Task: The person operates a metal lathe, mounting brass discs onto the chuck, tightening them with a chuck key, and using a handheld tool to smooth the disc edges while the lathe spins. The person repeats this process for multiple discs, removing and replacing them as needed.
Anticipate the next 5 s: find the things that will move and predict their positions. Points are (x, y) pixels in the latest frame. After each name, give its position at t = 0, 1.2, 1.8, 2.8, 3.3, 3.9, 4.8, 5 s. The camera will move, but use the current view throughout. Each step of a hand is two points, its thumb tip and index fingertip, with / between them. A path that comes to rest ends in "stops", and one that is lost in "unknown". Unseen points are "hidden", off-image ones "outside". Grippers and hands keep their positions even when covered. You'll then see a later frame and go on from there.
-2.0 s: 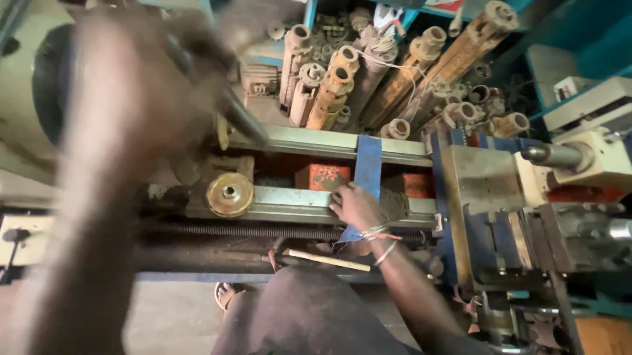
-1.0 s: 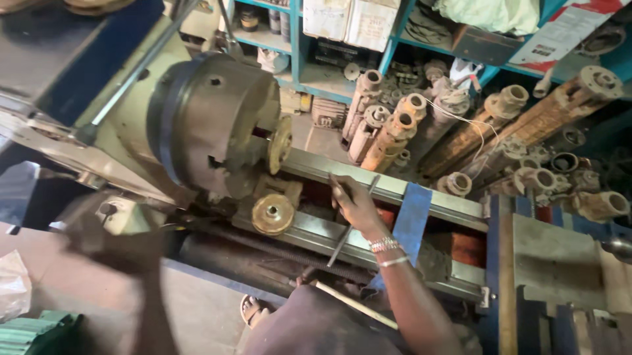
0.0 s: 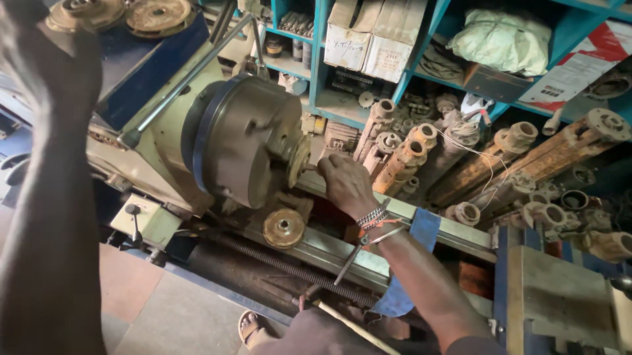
small metal scraping tool: (313, 168) (318, 165) (313, 163) (317, 168) (317, 168) (316, 172) (323, 169) (329, 168)
left hand: (79, 44)/(42, 13) (95, 67)/(48, 42) (94, 69)/(45, 37) (102, 81)/(54, 54) (98, 82)/(66, 67) (98, 80)/(64, 63) (103, 85)/(65, 53) (102, 84)/(63, 54)
right hand: (325, 171)/(324, 169) (319, 167)/(320, 170) (325, 173)/(323, 168) (315, 165)/(315, 180) (319, 166)/(311, 174) (318, 165)/(309, 174) (332, 176)/(325, 177) (327, 176)/(327, 174)

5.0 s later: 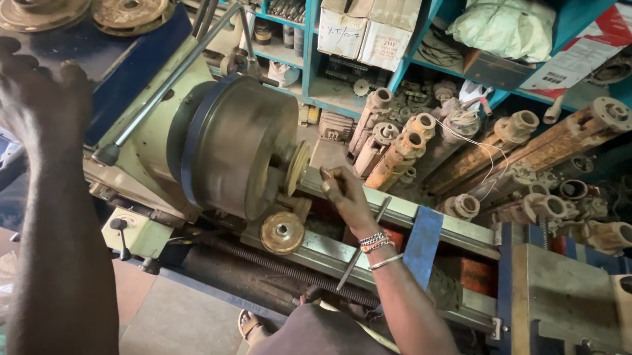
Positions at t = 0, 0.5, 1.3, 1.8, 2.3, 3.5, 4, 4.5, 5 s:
small metal scraping tool: (324, 174) (314, 172) (309, 175) (310, 175) (310, 170) (310, 171) (308, 174) stops
right hand: (322, 183)/(322, 180) (321, 175)/(320, 168) (315, 179)/(315, 177) (310, 177)/(317, 177) (308, 173)/(316, 171) (313, 177)/(316, 177) (317, 185)/(319, 179) stops

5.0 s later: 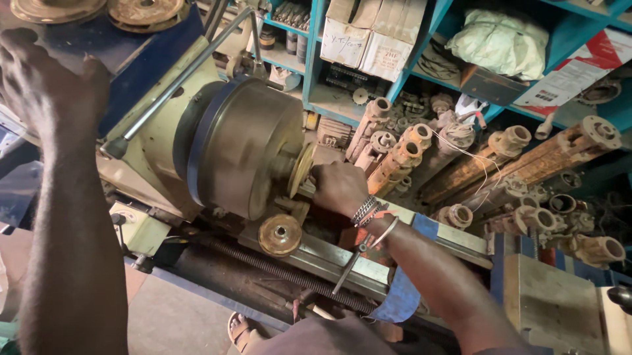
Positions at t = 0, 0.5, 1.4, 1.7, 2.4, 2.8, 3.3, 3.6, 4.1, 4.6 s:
left hand: (84, 77)/(31, 44) (81, 79)/(30, 46) (88, 83)/(40, 52) (88, 82)/(40, 49) (88, 86)/(50, 48) (91, 85)/(55, 52) (91, 83)/(54, 48) (94, 69)/(61, 49) (49, 74)/(53, 69) (28, 73)/(55, 92)
right hand: (320, 186)/(317, 180) (317, 182)/(317, 176) (315, 177)/(311, 174) (313, 176)/(305, 179) (312, 180)/(311, 180) (310, 192)/(318, 185) (310, 190)/(315, 186) (311, 191)/(313, 188) (310, 188)/(310, 189) (308, 188)/(306, 188)

